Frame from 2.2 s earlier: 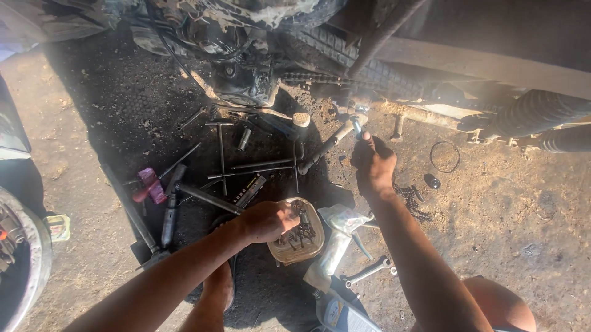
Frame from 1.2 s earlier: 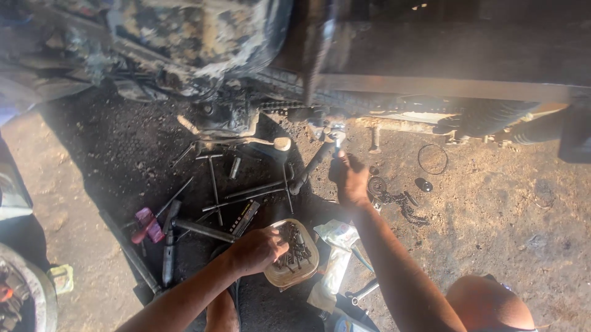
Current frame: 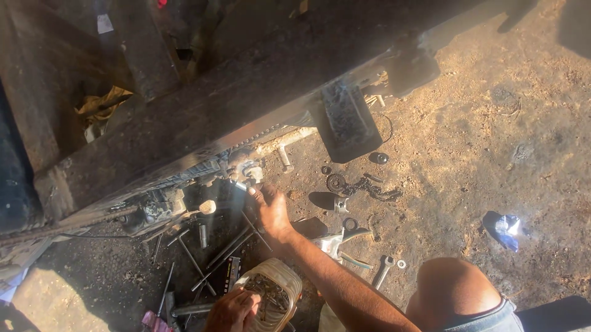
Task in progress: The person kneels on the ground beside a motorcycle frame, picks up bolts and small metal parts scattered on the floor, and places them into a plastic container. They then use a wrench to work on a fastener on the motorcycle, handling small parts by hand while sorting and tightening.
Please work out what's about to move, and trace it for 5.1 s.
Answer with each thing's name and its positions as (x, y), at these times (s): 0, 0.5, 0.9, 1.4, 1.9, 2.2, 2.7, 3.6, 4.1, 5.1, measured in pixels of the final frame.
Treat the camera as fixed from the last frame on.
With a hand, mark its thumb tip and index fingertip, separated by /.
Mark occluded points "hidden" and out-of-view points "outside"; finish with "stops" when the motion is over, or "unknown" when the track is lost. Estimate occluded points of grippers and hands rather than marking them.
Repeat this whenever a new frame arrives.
shiny metal socket: (242, 186) (244, 183) (239, 182) (250, 194) (259, 181) (249, 180) (259, 182) (259, 177) (258, 179) (255, 182)
left hand: (255, 306)/(255, 301) (255, 303)/(256, 300) (255, 308)/(255, 301) (257, 307)/(257, 300) (259, 306)/(259, 299) (261, 304)/(259, 300) (265, 303)/(263, 294) (265, 299)/(268, 287) stops
right hand: (250, 194)/(251, 191) (250, 191)/(251, 191) (243, 189)/(255, 188) (259, 201)/(261, 200) (268, 188)/(267, 185) (257, 187)/(259, 187) (262, 192)/(261, 183) (269, 186)/(263, 182) (264, 188)/(262, 183) (261, 190)/(254, 184)

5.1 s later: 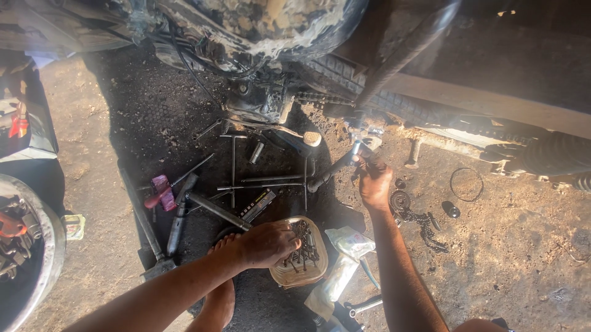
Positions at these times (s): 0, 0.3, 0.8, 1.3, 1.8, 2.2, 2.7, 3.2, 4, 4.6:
shiny metal socket: (356, 148) (354, 152) (360, 156) (358, 162) (366, 142) (349, 137) (368, 142) (393, 149) (379, 149) (363, 154)
small metal bolt: (298, 242) (314, 215) hidden hidden hidden hidden hidden (357, 154) (350, 145) hidden
left hand: (295, 248)/(295, 240) (318, 223)/(319, 222) (352, 160)/(353, 153) (354, 140)/(351, 130) (346, 150)/(344, 144) (331, 152)/(327, 145) (338, 149)/(333, 155) (357, 145)/(358, 131) (350, 147)/(353, 131) (358, 159)/(357, 131)
right hand: (355, 159)/(355, 149) (354, 164)/(355, 157) (361, 167)/(352, 162) (363, 176)/(356, 172) (370, 151)/(363, 152) (349, 151)/(342, 154) (347, 165)/(350, 151) (390, 152)/(375, 149) (378, 155)/(368, 153) (364, 164)/(367, 155)

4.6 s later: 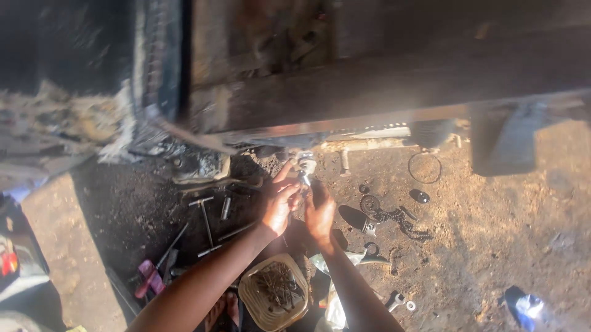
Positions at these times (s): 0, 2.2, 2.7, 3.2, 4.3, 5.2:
shiny metal socket: (306, 180) hidden hidden hidden (337, 241) (315, 229)
pliers with yellow-green handles: (370, 264) (370, 264) (370, 264) (370, 264) hidden (410, 238)
left hand: (298, 187)/(292, 162) (255, 168)/(257, 168) (258, 166)/(260, 164) (263, 177)/(261, 169) (350, 245)/(354, 248) (324, 240)/(326, 239)

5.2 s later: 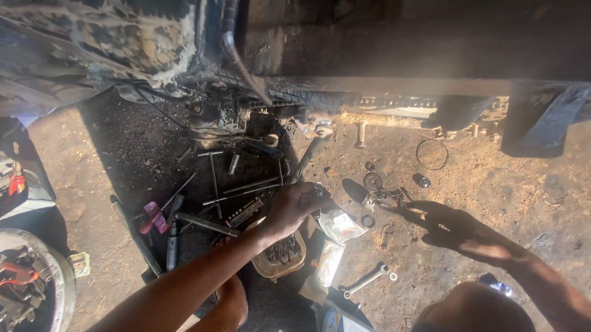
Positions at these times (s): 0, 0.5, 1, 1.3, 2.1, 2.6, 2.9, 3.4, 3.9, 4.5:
shiny metal socket: (319, 191) (316, 204) (314, 216) (316, 221) (325, 227) (328, 227) (325, 232) (328, 233) (329, 235) (337, 247)
pliers with yellow-green handles: (406, 212) (337, 246) (335, 242) (332, 244) (339, 252) (335, 262) (339, 264) (342, 265) (343, 266) (348, 275)
left hand: (327, 202)/(328, 201) (318, 216)/(321, 214) (316, 227)/(323, 221) (317, 231)/(323, 224) (324, 243)/(327, 247) (324, 240)/(330, 240) (323, 240)/(327, 241) (328, 243)/(332, 243) (328, 247)/(330, 243) (340, 258)/(336, 262)
right hand: (433, 237)/(411, 209) (374, 261)/(351, 253) (355, 282)/(333, 268) (343, 264)/(337, 274) (340, 277)/(338, 276) (339, 263)/(328, 271) (342, 276)/(327, 282) (341, 277)/(319, 276) (343, 291)/(328, 293) (341, 295)/(349, 302)

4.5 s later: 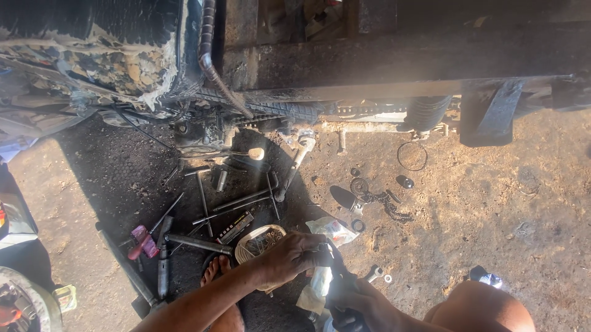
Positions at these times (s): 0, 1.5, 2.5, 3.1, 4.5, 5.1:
shiny metal socket: (326, 249) (308, 225) (291, 146) (292, 140) (294, 144) (294, 147)
pliers with yellow-green handles: (340, 277) (329, 254) (353, 209) (378, 205) (365, 208) (359, 211)
left hand: (329, 258)/(326, 264) (313, 239)/(309, 233) (294, 151)/(290, 149) (294, 145)/(292, 140) (300, 151)/(291, 142) (302, 149)/(287, 141)
right hand: (334, 296)/(342, 302) (325, 263)/(320, 279) (349, 221)/(335, 220) (376, 219)/(360, 217) (365, 221)/(355, 227) (369, 235)/(366, 212)

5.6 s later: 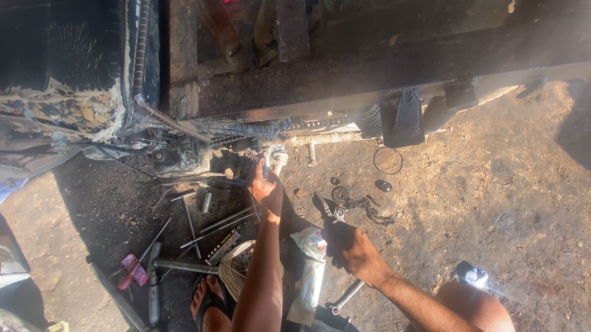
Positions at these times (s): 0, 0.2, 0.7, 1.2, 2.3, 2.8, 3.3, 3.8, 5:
pliers with yellow-green handles: (329, 220) (326, 222) (293, 188) (270, 181) (274, 173) stops
left hand: (270, 171)/(261, 158) (267, 172)/(262, 166) (265, 162)/(262, 156) (266, 184)/(266, 177) (241, 169)/(258, 164) (256, 175)/(260, 165) (260, 174)/(263, 165) (255, 173)/(267, 166) (266, 173)/(271, 170)
right hand: (336, 256)/(331, 239) (343, 261)/(338, 255) (286, 203)/(281, 203) (276, 182)/(258, 182) (286, 175)/(266, 181) (284, 175)/(268, 181) (283, 176)/(274, 183) (282, 172)/(270, 178) (281, 173)/(269, 181)

